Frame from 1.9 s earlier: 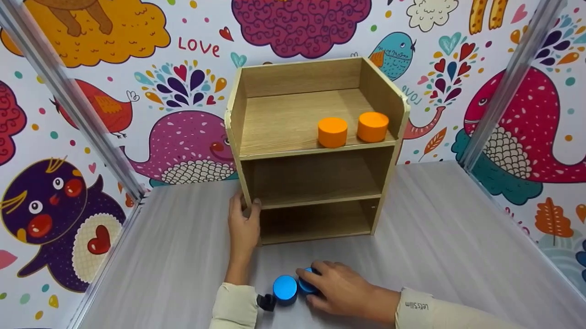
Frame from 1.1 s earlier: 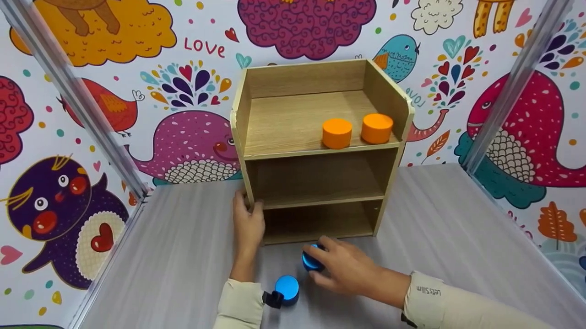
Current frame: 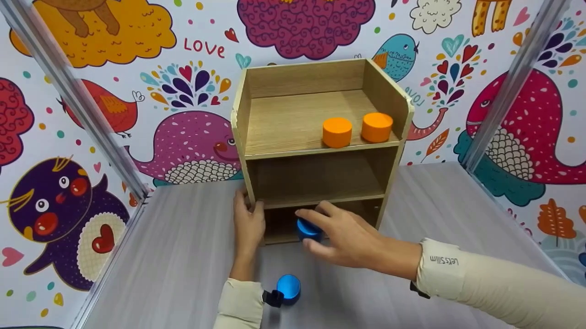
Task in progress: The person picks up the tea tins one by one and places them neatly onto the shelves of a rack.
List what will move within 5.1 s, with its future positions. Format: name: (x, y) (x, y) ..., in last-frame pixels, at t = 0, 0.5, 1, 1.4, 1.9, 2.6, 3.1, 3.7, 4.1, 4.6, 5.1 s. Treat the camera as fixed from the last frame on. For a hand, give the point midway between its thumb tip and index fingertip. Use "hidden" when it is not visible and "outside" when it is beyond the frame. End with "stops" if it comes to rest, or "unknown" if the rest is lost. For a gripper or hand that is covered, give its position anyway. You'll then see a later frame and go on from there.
blue round tea tin: (309, 228) (305, 222) (303, 214) (302, 201) (296, 179) (292, 150) (289, 139) stops
right hand: (298, 232) (295, 227) (293, 216) (292, 204) (286, 180) (282, 149) (279, 140) (279, 136) (283, 137) (282, 138) (284, 165)

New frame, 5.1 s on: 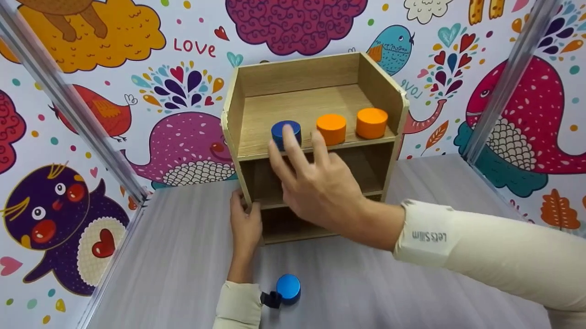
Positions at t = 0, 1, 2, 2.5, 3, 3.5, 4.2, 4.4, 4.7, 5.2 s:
blue round tea tin: (288, 289) (288, 289) (288, 287) (287, 287) (288, 287) (288, 287) (290, 276) (290, 269) (291, 259) (288, 245)
right hand: (276, 166) (286, 271) (284, 292) (282, 295) (282, 296) (281, 296) (285, 284) (284, 277) (284, 268) (279, 252)

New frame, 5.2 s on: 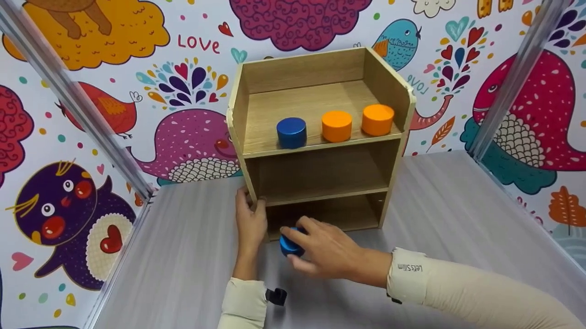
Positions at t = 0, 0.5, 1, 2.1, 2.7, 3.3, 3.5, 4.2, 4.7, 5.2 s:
blue round tea tin: (293, 242) (285, 222) (277, 199) (259, 164) (252, 152) (254, 144) (254, 142) (253, 137) stops
right hand: (284, 248) (274, 229) (267, 201) (248, 164) (242, 151) (244, 144) (243, 141) (242, 137) stops

